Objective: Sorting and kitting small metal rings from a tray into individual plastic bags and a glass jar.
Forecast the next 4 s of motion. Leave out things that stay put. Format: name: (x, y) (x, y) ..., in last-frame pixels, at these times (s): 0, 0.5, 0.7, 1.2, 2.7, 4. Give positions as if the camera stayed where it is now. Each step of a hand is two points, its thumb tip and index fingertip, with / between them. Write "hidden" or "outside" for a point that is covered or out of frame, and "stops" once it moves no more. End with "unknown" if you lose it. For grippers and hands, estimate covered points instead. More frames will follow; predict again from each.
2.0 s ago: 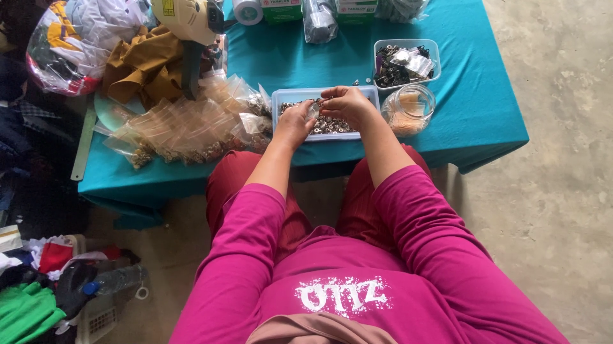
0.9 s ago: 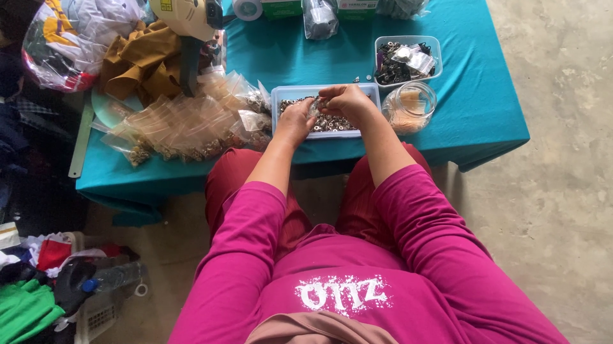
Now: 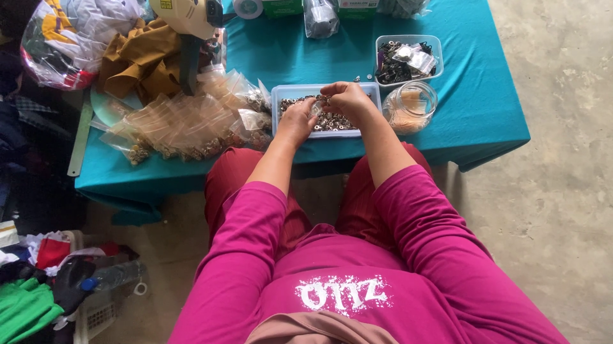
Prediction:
small clear zip bag: (316, 109) (316, 108) (315, 108) (316, 109) (313, 103) (296, 94)
left hand: (316, 117)/(317, 99) (317, 117)/(317, 99) (317, 117)/(317, 100) (317, 117)/(317, 100) (315, 110)/(313, 94) (305, 100)/(295, 81)
right hand: (329, 103)/(321, 89) (326, 103)/(320, 91) (326, 106)/(318, 91) (323, 101)/(316, 91) (327, 94)/(311, 81) (327, 91)/(328, 90)

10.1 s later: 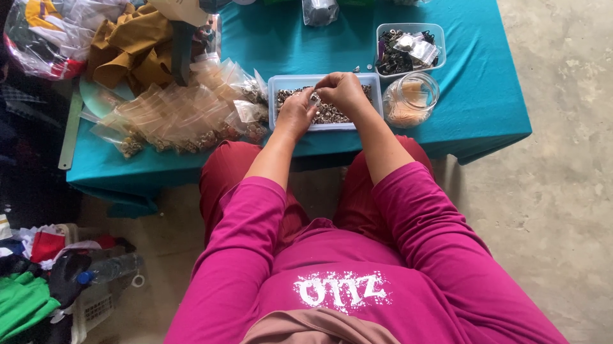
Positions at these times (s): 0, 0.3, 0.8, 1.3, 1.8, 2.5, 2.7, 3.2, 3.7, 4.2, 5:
small clear zip bag: (314, 98) (314, 98) (306, 95) (314, 94) (317, 96) (264, 49) (246, 43) (242, 83) stops
left hand: (316, 107)/(315, 89) (315, 107)/(315, 89) (315, 99)/(310, 76) (308, 101)/(309, 69) (327, 109)/(328, 100) (258, 49)/(266, 53) (236, 44)/(235, 39) (237, 71)/(220, 59) (293, 99)/(277, 75) (292, 112)/(284, 95) (316, 109)/(322, 110)
right hand: (320, 91)/(314, 84) (323, 90)/(314, 84) (340, 94)/(325, 84) (321, 93)/(319, 92) (323, 88)/(321, 83) (321, 92)/(321, 79) (323, 90)/(321, 78) (378, 61)/(374, 57) (406, 112)/(403, 103) (408, 105)/(399, 98) (328, 97)/(327, 90)

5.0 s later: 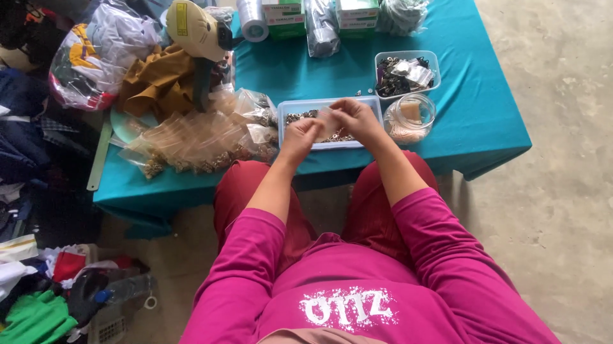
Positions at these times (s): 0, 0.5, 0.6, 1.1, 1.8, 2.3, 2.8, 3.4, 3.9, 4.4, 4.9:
small clear zip bag: (325, 123) (311, 115) (310, 116) (319, 126) (318, 124) (324, 134) (317, 140) hidden hidden (303, 123) (300, 116)
spare empty plastic bags: (330, 121) (342, 109) (348, 112) (350, 111) (355, 106) stops
left hand: (320, 124)/(326, 124) (307, 111)/(309, 108) (308, 111)/(309, 110) (322, 119)/(324, 118) (320, 122)/(318, 120) (324, 128)/(326, 135) (325, 118)/(330, 128) (334, 151)/(337, 141) (329, 164)/(337, 155) (312, 128)/(313, 107) (315, 124)/(304, 101)
right hand: (331, 112)/(330, 107) (352, 105)/(349, 104) (360, 108)/(360, 100) (327, 115)/(325, 110) (323, 120)/(320, 115) (330, 130)/(327, 127) (330, 130)/(324, 124) (328, 154)/(324, 155) (319, 167)/(310, 163) (333, 96)/(328, 93) (313, 139)/(312, 122)

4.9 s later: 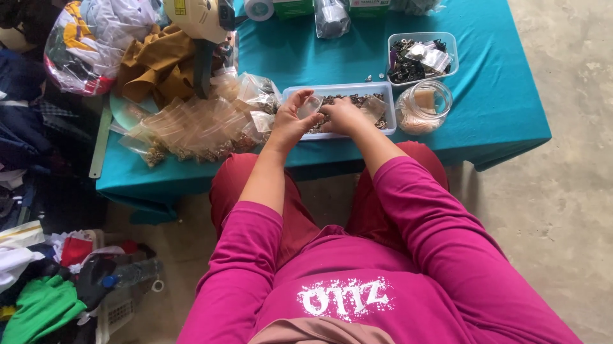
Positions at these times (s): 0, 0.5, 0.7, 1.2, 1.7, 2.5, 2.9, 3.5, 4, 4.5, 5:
small clear zip bag: (309, 106) (311, 107) (310, 108) (316, 107) (321, 109) stops
handful of small metal rings: hidden hidden hidden (347, 104) (340, 103) (335, 103) stops
left hand: (325, 116)/(313, 90) (322, 118)/(313, 95) (320, 118)/(311, 96) (324, 118)/(316, 97) (327, 119)/(321, 99) (330, 120)/(326, 103) stops
right hand: (322, 130)/(321, 112) (330, 125)/(325, 122) (336, 122)/(330, 122) (346, 92)/(342, 89) (341, 102)/(337, 88) (336, 105)/(330, 93) stops

